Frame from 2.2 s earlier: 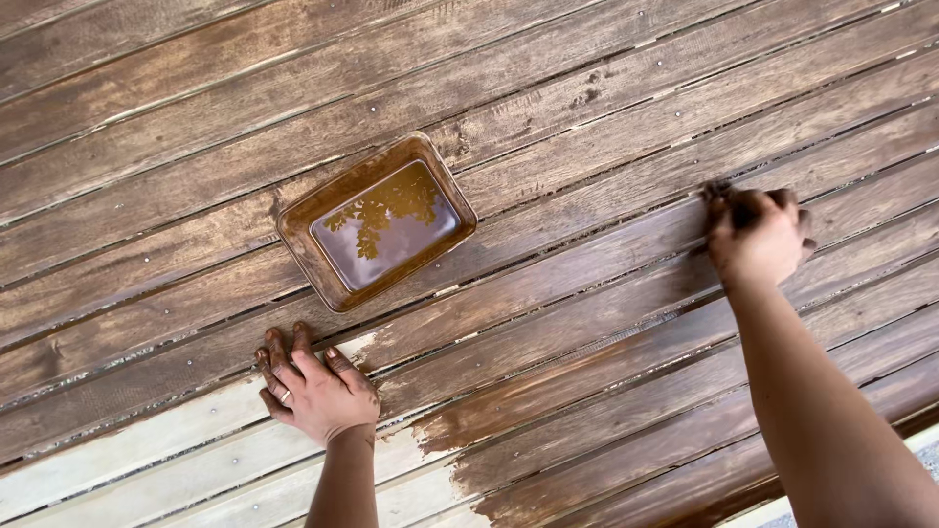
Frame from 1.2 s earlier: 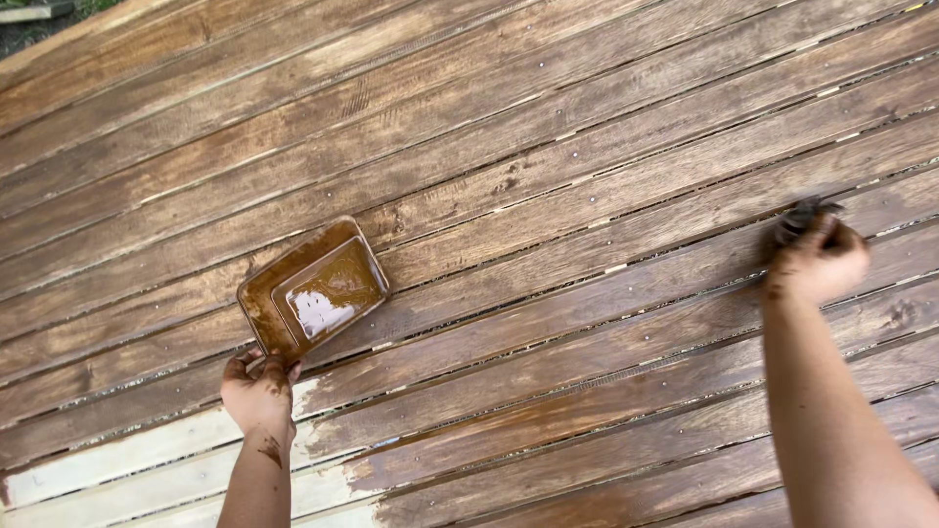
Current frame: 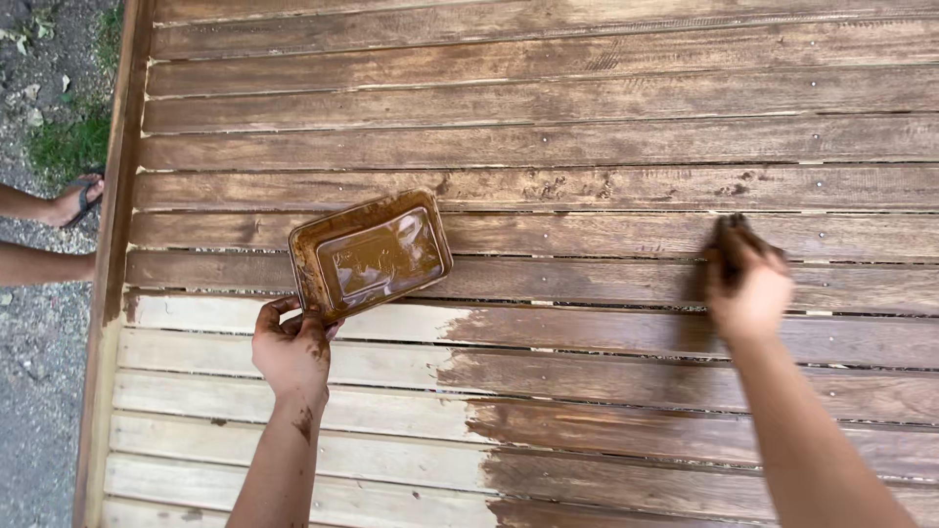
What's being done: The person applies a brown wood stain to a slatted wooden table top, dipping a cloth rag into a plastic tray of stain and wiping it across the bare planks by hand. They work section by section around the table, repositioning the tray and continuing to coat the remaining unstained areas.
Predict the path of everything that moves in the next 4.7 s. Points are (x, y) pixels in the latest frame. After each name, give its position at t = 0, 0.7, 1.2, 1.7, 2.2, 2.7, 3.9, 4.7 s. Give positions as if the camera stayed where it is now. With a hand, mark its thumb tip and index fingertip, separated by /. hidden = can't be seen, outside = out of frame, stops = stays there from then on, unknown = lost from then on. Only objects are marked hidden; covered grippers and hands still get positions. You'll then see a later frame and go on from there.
rectangular plastic stain tray: (370, 255) (146, 282) (240, 266) (279, 250) stops
brown stain-soaked cloth rag: (731, 243) (304, 272) (607, 406) (338, 239) (368, 321) (224, 329) (468, 333) (257, 332)
left hand: (314, 313)/(304, 302) (118, 325)/(113, 304) (224, 304)/(216, 291) (251, 346)/(244, 326) (277, 410)/(269, 379) (262, 411)/(221, 385) (252, 404)/(226, 382) (255, 404)/(229, 381)
right hand: (724, 255)/(737, 236) (285, 300)/(282, 267) (593, 409)/(593, 385) (347, 271)/(335, 235) (370, 339)/(368, 313) (245, 361)/(241, 337) (467, 361)/(476, 331) (297, 332)/(284, 310)

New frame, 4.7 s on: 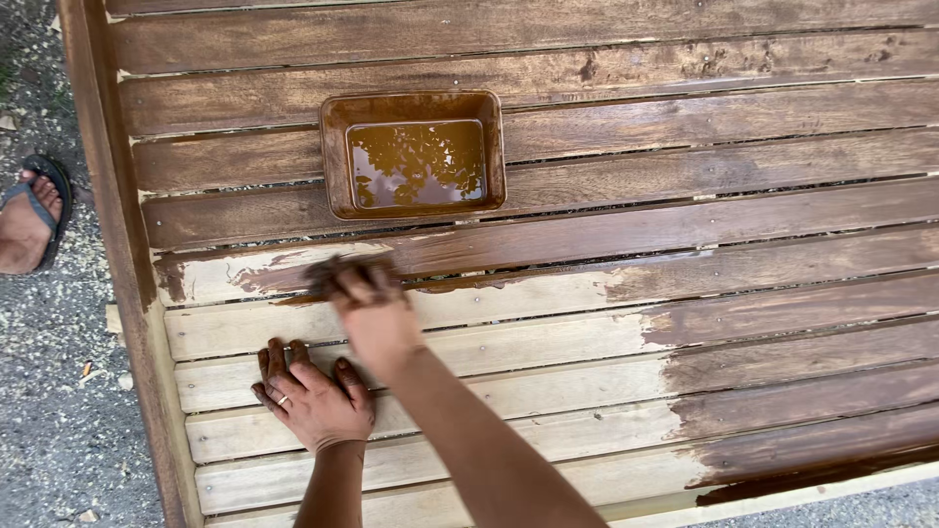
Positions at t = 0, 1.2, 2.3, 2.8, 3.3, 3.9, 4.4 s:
brown stain-soaked cloth rag: (340, 276) (432, 255) (235, 260) (245, 318) (231, 349) (247, 411) (249, 422)
left hand: (339, 361)/(295, 342) (215, 352)/(181, 329) (190, 323)/(208, 304) (211, 330)/(218, 311) (193, 321)/(224, 302) (172, 357)/(167, 334) (176, 463)/(182, 440)
right hand: (390, 268)/(365, 245) (429, 282)/(419, 246) (250, 298)/(225, 253) (260, 335)/(233, 310) (237, 356)/(224, 333) (249, 418)/(244, 397) (262, 452)/(249, 431)

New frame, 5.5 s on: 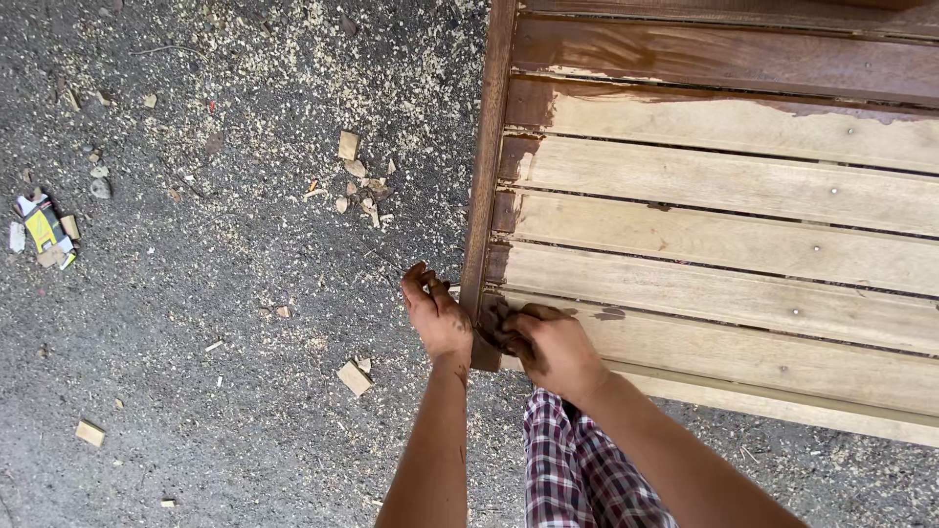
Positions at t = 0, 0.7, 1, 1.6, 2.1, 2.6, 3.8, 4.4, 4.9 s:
brown stain-soaked cloth rag: (497, 321) (512, 334) (544, 198) (898, 218) (655, 171) (798, 6) (801, 173) (720, 149) (903, 195)
left hand: (428, 286)/(425, 267) (427, 282)/(425, 263) (422, 283)/(421, 270) (432, 302)/(422, 284) (525, 151)/(505, 68) (535, 158)/(515, 88) (493, 130)/(479, 70) (494, 129)/(477, 90) (495, 130)/(473, 87)
right hand: (524, 345)/(510, 322) (555, 334)/(536, 329) (545, 226)/(543, 194) (877, 235)/(902, 223) (687, 198)/(683, 156) (846, 6)/outside (804, 167)/(832, 141) (701, 169)/(711, 128) (932, 199)/outside

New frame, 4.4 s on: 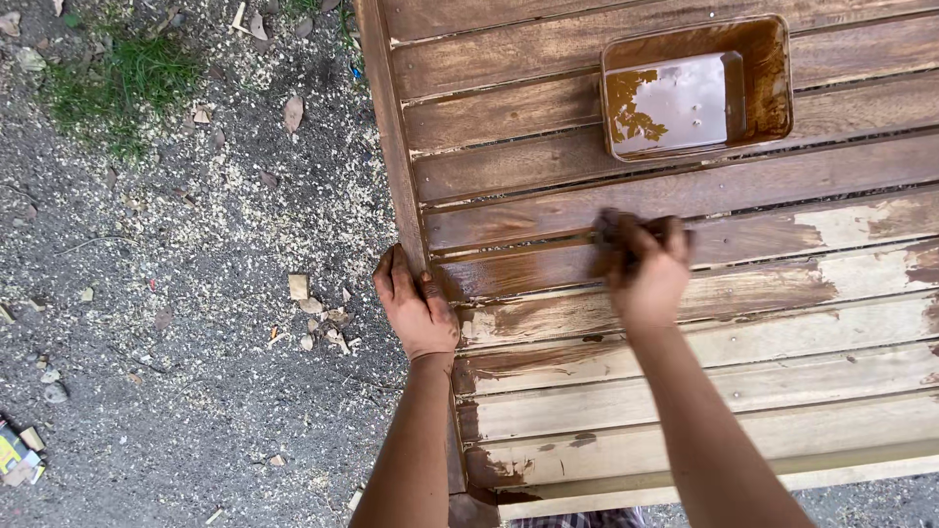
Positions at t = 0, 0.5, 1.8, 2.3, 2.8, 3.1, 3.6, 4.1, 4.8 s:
brown stain-soaked cloth rag: (618, 241) (774, 239) (754, 282) (707, 294) (780, 201) outside (853, 232) (627, 254) (730, 231)
left hand: (420, 278)/(395, 246) (422, 280)/(391, 247) (605, 333)/(584, 292) (654, 316)/(637, 266) (655, 319)/(641, 268) (659, 316)/(640, 270) (662, 315)/(643, 269) (394, 326)/(354, 311) (388, 332)/(375, 315)
right hand: (609, 259)/(605, 226) (795, 241)/(823, 213) (758, 309)/(763, 269) (725, 315)/(722, 285) (815, 228)/(807, 195) outside (873, 259)/(852, 228) (641, 281)/(618, 254) (767, 247)/(744, 220)

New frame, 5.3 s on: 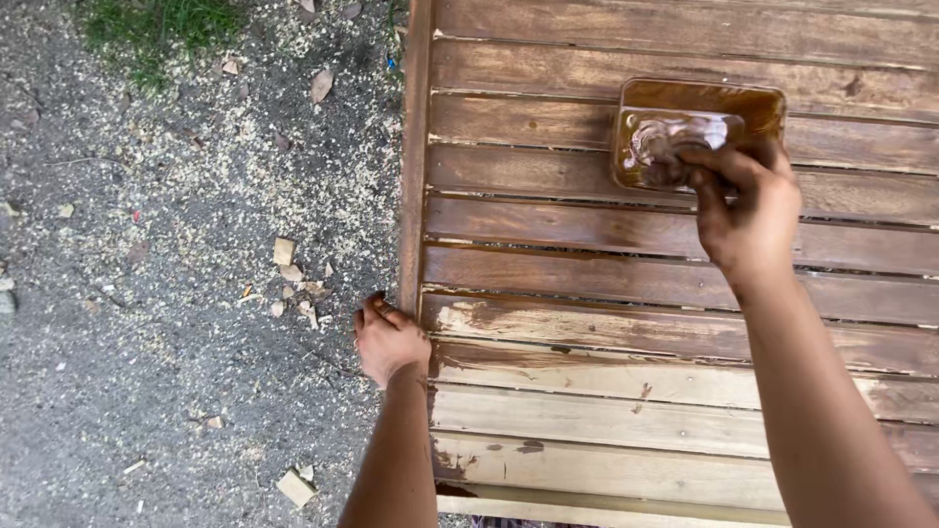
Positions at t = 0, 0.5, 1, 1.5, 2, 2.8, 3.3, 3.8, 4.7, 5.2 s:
brown stain-soaked cloth rag: (672, 163) (438, 309) (434, 297) (442, 293) (495, 335) (463, 347) (548, 350) (555, 326) (533, 335) (572, 363)
left hand: (379, 303)/(381, 297) (382, 298)/(383, 289) (384, 298)/(383, 287) (396, 302)/(396, 289) (398, 306)/(396, 292) (388, 308)/(392, 303) (381, 305)/(389, 305) (375, 310)/(385, 313) (364, 317)/(370, 318) (357, 314)/(356, 311)
right hand: (692, 186)/(685, 165) (448, 323)/(431, 298) (451, 311)/(437, 282) (437, 312)/(423, 291) (497, 358)/(480, 331) (475, 376)/(456, 343) (564, 374)/(541, 354) (575, 352)/(578, 322) (550, 362)/(530, 344) (561, 377)/(571, 356)

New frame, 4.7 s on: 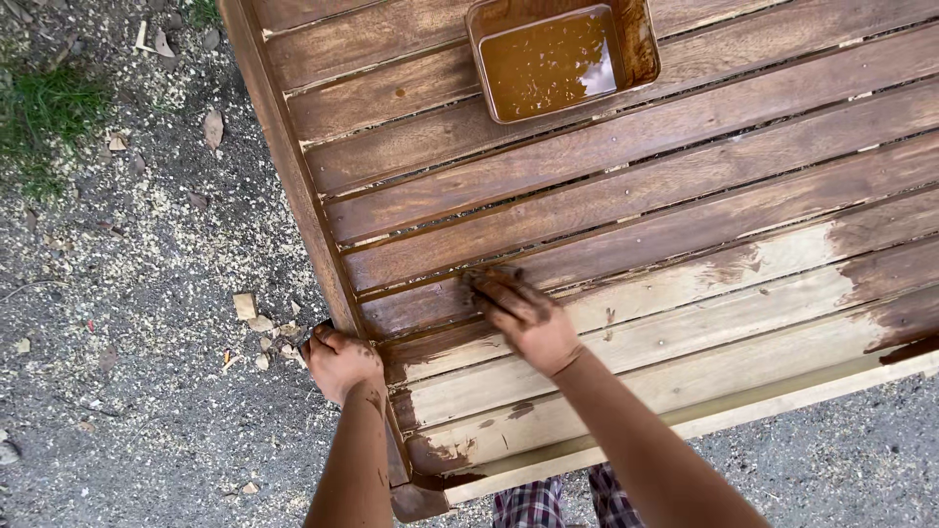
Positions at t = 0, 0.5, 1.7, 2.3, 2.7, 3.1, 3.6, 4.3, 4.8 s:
rectangular plastic stain tray: (563, 54) (563, 54) (558, 110) (575, 190) (573, 201) (567, 228) (555, 220) (560, 211) (560, 211)
brown stain-soaked cloth rag: (487, 286) (534, 299) (850, 195) (841, 209) (579, 279) (810, 244) (544, 318) (569, 267) (512, 348)
left hand: (317, 330)/(329, 329) (310, 331)/(312, 328) (461, 187)/(471, 180) (466, 257)/(475, 255) (466, 275)/(474, 277) (470, 300)/(478, 295) (466, 270)/(473, 263) (334, 402)/(299, 377) (364, 409)/(333, 389)
right hand: (514, 306)/(487, 296) (529, 316)/(531, 292) (822, 210)/(824, 178) (837, 239)/(818, 203) (597, 302)/(569, 284) (794, 268)/(786, 233) (553, 344)/(530, 321) (575, 278)/(558, 267) (533, 368)/(503, 351)

